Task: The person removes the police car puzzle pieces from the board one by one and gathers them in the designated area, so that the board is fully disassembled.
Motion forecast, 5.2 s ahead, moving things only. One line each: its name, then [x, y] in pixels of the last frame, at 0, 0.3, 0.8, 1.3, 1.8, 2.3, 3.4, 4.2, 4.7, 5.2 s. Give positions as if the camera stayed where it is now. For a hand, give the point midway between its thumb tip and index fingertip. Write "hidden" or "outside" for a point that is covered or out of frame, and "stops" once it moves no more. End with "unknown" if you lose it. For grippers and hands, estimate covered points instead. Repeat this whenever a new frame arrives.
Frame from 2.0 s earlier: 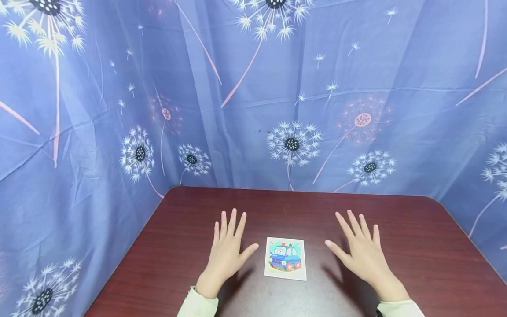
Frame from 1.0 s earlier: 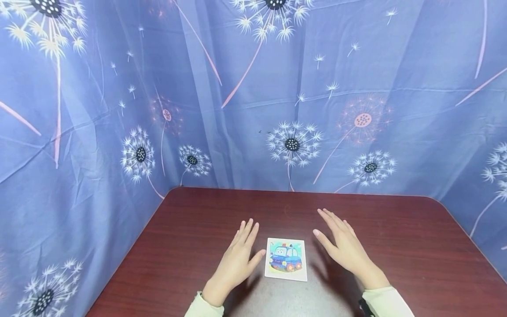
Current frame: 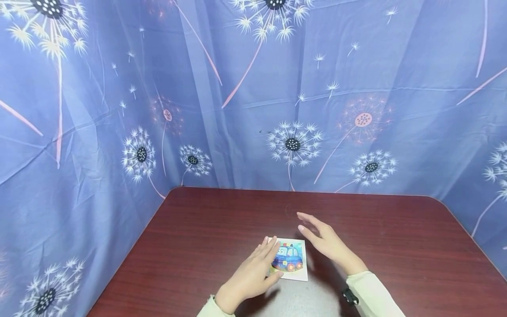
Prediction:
green corner puzzle piece: [276, 245] [276, 245] [276, 245] [276, 245] [276, 245] [276, 246] [276, 243] [304, 231] [315, 233] [315, 234]
left hand: [283, 258] [289, 268] [294, 278] stops
right hand: [301, 221] [294, 224] [282, 234] [279, 241] [279, 243] [279, 246] [280, 240] [307, 228] [318, 231] [318, 231]

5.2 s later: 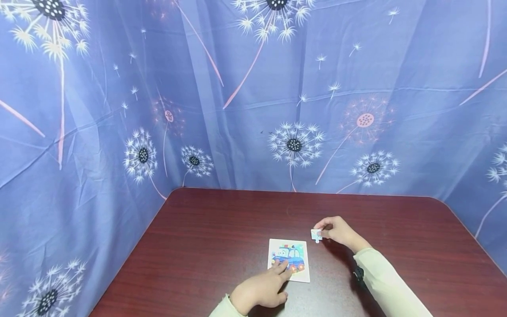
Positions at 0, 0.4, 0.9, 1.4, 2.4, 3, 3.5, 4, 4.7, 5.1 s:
puzzle piece with siren lights: [288, 247] [288, 247] [288, 247] [288, 247] [288, 247] [287, 247] [287, 246] [287, 245] [289, 242] [296, 234]
right hand: [320, 232] [320, 232] [320, 233] [318, 234] [288, 240] [287, 250] [287, 250] [289, 246] [291, 239] [299, 232]

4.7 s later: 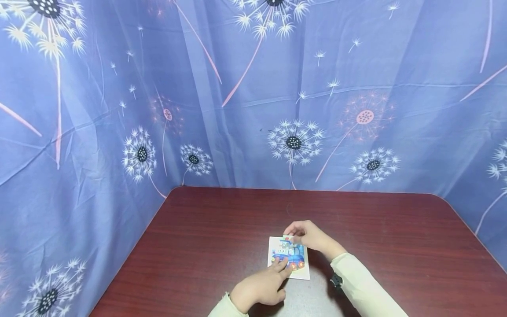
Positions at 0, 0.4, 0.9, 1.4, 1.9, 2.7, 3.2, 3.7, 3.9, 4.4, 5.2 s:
puzzle piece with siren lights: [289, 240] [296, 232] [316, 227] [333, 232] stops
right hand: [290, 237] [298, 230] [319, 224] [336, 228] [337, 230] [336, 230] [334, 225] [319, 225] [311, 227] [299, 242] [298, 252]

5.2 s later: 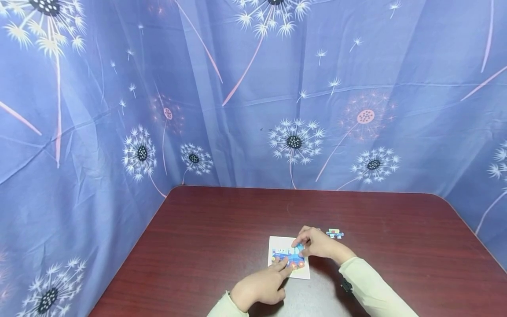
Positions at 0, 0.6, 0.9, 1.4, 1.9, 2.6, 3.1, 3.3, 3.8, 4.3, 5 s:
turquoise corner puzzle piece: [299, 247] [300, 245] [299, 245] [298, 244] [308, 235] [338, 226] [354, 229] [355, 231] stops
right hand: [299, 251] [300, 248] [300, 245] [299, 242] [310, 232] [340, 224] [356, 225] [357, 229] [357, 231] [358, 232] [353, 223]

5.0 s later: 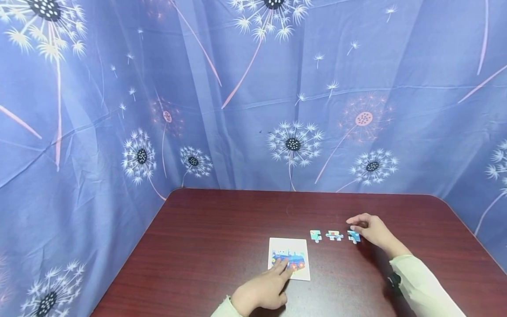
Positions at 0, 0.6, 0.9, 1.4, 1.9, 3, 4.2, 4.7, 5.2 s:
blue car-hood edge puzzle piece: [278, 256] [278, 256] [278, 256] [278, 256] [278, 256] [278, 256] [315, 243] [320, 250] [318, 251]
right hand: [352, 225] [314, 229] [296, 238] [281, 249] [281, 254] [281, 252] [319, 240] [324, 248] [323, 248]

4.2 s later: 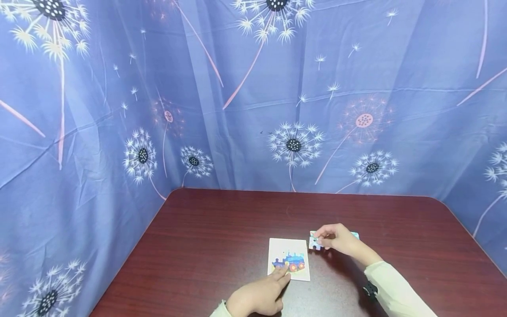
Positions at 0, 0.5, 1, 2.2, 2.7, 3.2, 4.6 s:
blue and white windshield puzzle piece: [289, 258] [289, 258] [289, 258] [289, 258] [289, 258] [289, 257] [304, 244]
right hand: [319, 241] [324, 248] [323, 249] [311, 242] [293, 250] [293, 254] [308, 238]

